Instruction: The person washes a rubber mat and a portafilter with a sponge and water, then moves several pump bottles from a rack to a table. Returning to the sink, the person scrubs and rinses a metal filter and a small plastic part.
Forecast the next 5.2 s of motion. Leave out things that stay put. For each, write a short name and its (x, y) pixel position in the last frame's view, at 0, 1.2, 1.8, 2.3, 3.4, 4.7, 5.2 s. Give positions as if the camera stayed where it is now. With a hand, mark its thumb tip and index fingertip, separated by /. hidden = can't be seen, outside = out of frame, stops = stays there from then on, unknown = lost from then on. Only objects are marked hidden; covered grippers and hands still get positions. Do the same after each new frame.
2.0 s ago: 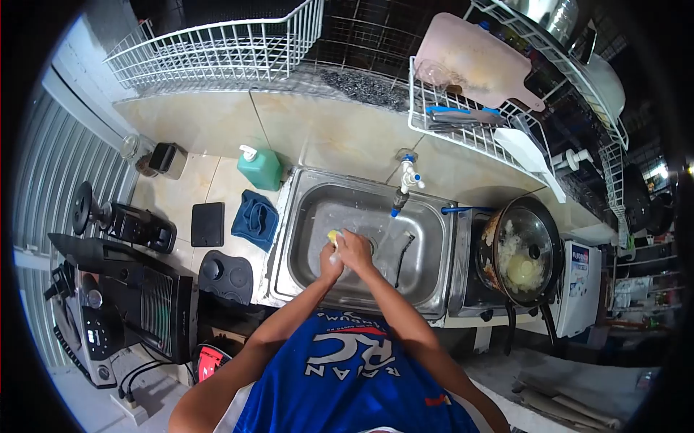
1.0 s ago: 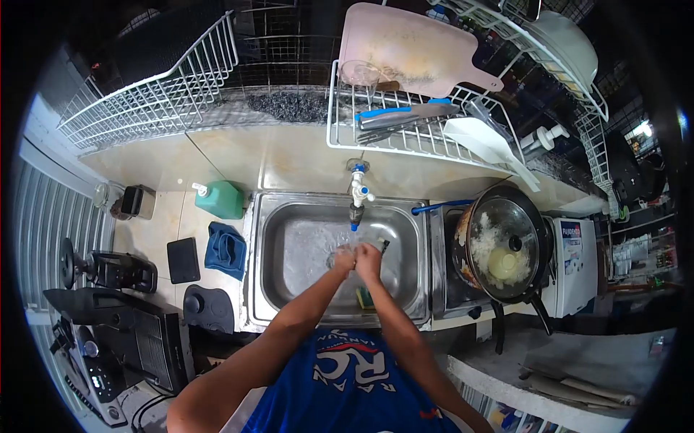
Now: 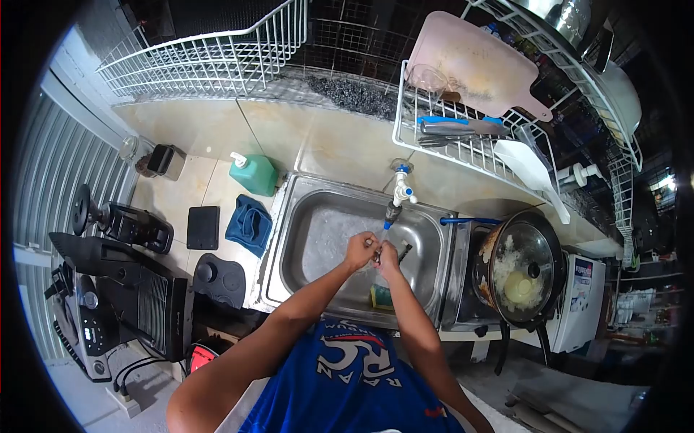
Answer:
yellow and green sponge: (381, 297) (381, 297) (381, 297) (381, 297) (379, 296) (324, 260) (379, 267)
shiny metal coffee tamper: (375, 252) (371, 275) (466, 236) (478, 100) (470, 98) stops
round black coffee distributor: (206, 272) (206, 272) (204, 271) (222, 266) (370, 263) (335, 266) (368, 271)
left hand: (377, 240)/(376, 242) (341, 275)/(340, 265) (209, 273)/(193, 268) (231, 271)/(215, 258) (373, 246)/(378, 256) (333, 240)/(345, 249) (376, 246)/(383, 260)
right hand: (379, 243)/(375, 246) (366, 277)/(372, 269) (455, 240)/(471, 220) (465, 99)/(481, 87) (372, 297)/(376, 288) (331, 255)/(334, 244) (377, 260)/(377, 257)

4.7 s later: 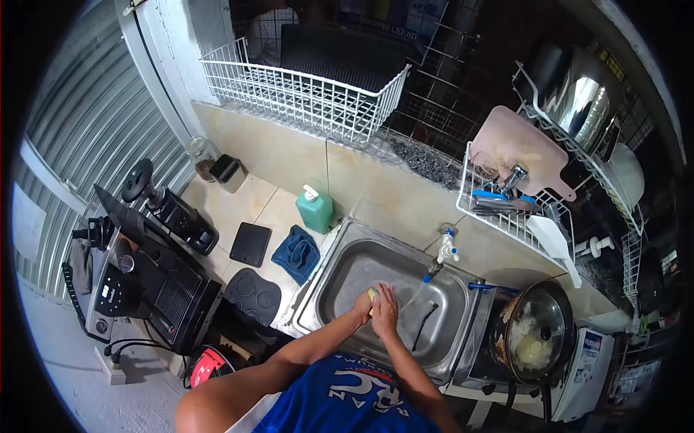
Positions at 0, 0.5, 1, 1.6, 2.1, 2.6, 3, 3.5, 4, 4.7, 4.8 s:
yellow and green sponge: (373, 296) (413, 314) (447, 367) (442, 369) (442, 369) (442, 369) (442, 369) (442, 369) (442, 369) (430, 364) (431, 362)
round black coffee distributor: (369, 309) (400, 318) (410, 304) (404, 294) (407, 297) (407, 299) (405, 299) (486, 267) (520, 201) stops
black rubber tamping mat: (254, 296) (254, 296) (254, 296) (254, 296) (254, 296) (254, 296) (253, 294) (251, 309) (377, 300) (357, 302) (357, 302)
left hand: (372, 285)/(381, 296) (411, 297)/(413, 311) (417, 292)/(416, 298) (400, 277)/(395, 283) (411, 288)/(414, 275) (336, 296)/(332, 289) (254, 307)/(244, 316) (255, 316)/(251, 310) (370, 308)/(370, 302) (416, 359)/(417, 369) (424, 391)/(444, 388)
right hand: (375, 294)/(379, 286) (410, 309)/(410, 306) (426, 362)/(427, 358) (411, 287)/(409, 287) (395, 303)/(410, 280) (403, 304)/(411, 291) (400, 296)/(402, 296) (476, 283)/(486, 252) (529, 203)/(538, 187) (428, 370)/(438, 356) (427, 367)/(437, 355)

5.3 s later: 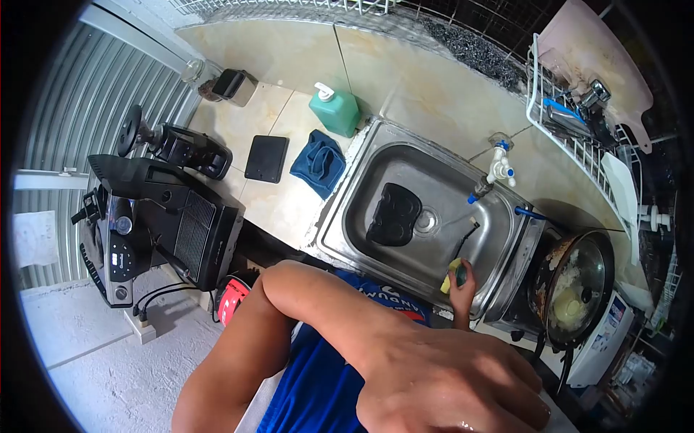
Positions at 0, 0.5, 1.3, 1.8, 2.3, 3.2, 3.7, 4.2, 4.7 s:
yellow and green sponge: (453, 276) (415, 230) (349, 118) (343, 109) (343, 111) (451, 219) (430, 211) (405, 216) (427, 172)
black rubber tamping mat: (394, 215) (394, 215) (394, 215) (394, 215) (394, 215) (397, 213) (408, 213) (420, 206) (426, 222)
blue cloth: (319, 163) (317, 161) (289, 223) stops
left hand: outside (334, 173)/(332, 151) (325, 67)/(324, 70) (332, 76)/(325, 81) (333, 83)/(326, 85) (393, 222)/(375, 204) (404, 221)/(410, 208) (402, 213)/(410, 203) (416, 226)/(423, 216)
right hand: (454, 273)/(466, 260) (424, 221)/(420, 210) (366, 107)/(347, 109) (353, 94)/(340, 100) (352, 98)/(337, 103) (465, 216)/(453, 204) (433, 211)/(437, 197) (409, 225)/(418, 202) (424, 176)/(426, 161)

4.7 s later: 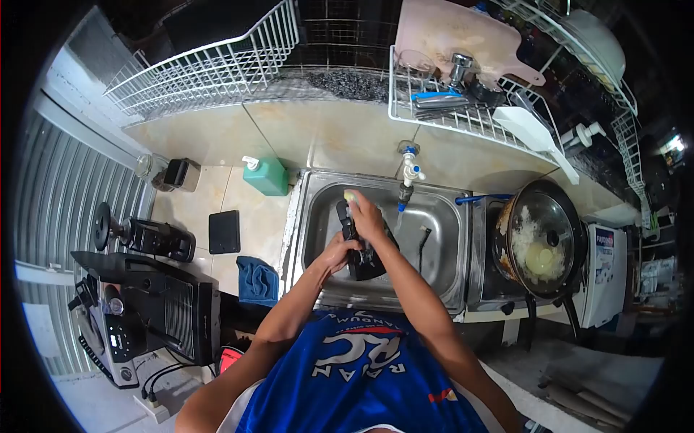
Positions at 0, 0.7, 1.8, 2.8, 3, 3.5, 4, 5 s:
yellow and green sponge: (350, 198) (370, 212) (327, 230) (365, 238) (340, 246) (341, 222) (356, 210) (385, 260)
black rubber tamping mat: (365, 240) (341, 218) (348, 241) (348, 244) (350, 234) (375, 248) (374, 251) (365, 227)
left hand: (359, 247)/(364, 237) (343, 233)/(343, 222) (352, 233)/(358, 225) (342, 231)/(348, 236) (344, 224)/(354, 237) (340, 213)/(359, 214) (353, 224)/(365, 223) (344, 213)/(354, 212)
right hand: (352, 204)/(350, 191) (368, 217)/(372, 210) (344, 225)/(334, 214) (361, 247)/(367, 232) (345, 257)/(349, 238) (353, 224)/(344, 209) (362, 214)/(364, 204) (388, 266)/(391, 259)

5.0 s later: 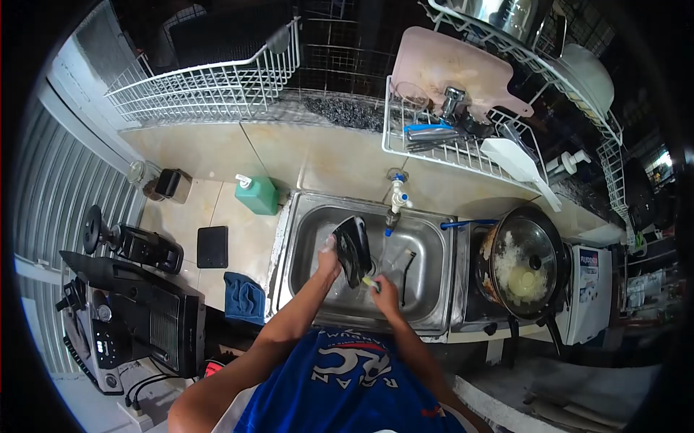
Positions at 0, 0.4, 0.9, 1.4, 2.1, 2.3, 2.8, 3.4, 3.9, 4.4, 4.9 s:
yellow and green sponge: (371, 283) (420, 302) (411, 282) stops
black rubber tamping mat: (352, 250) (391, 253) (383, 266) (383, 256) (367, 262) (379, 267) (375, 260) (387, 251) (364, 254) (376, 263) (388, 260)
left hand: (332, 235)/(341, 235) (388, 237)/(382, 244) (378, 247)/(376, 252) (369, 246)/(373, 250) (348, 240)/(350, 247) (379, 245)/(381, 253) (380, 238)/(389, 243) (382, 241)/(379, 250) (359, 252)/(363, 258) (379, 247)/(384, 255) (389, 239)/(398, 249)
right hand: (373, 288)/(376, 281) (408, 311)/(410, 298) (387, 266)/(387, 253) (369, 255)/(369, 238) (375, 265)/(377, 255) (381, 282)/(383, 265) (376, 245)/(373, 233) (385, 239)/(385, 233) (368, 250)/(371, 239) (376, 259)/(381, 255) (381, 239)/(381, 239)

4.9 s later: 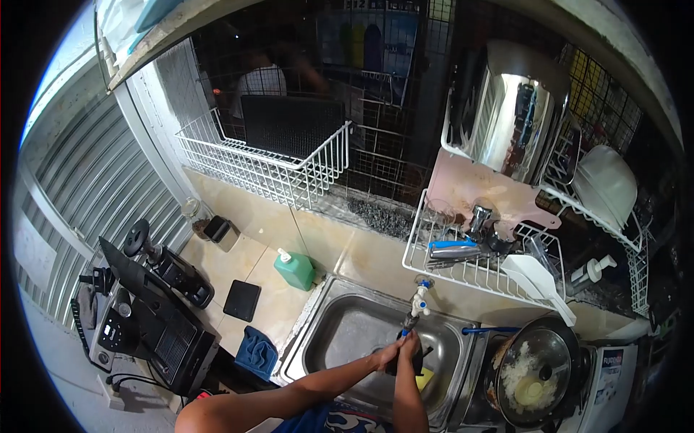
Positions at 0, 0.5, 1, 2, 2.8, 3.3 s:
black rubber tamping mat: (403, 355) (400, 355) (377, 347) (380, 346) (363, 343) (350, 358)
left hand: (407, 337)/(415, 346) (396, 342)/(405, 351) (366, 351)/(359, 348) (372, 341)/(378, 350) (341, 327)/(353, 333) (333, 331)/(338, 333)
right hand: (402, 334)/(403, 334) (412, 335)/(413, 334) (396, 349)/(399, 345) (406, 346)/(394, 346) (353, 354)/(374, 345) (350, 363)/(370, 348)

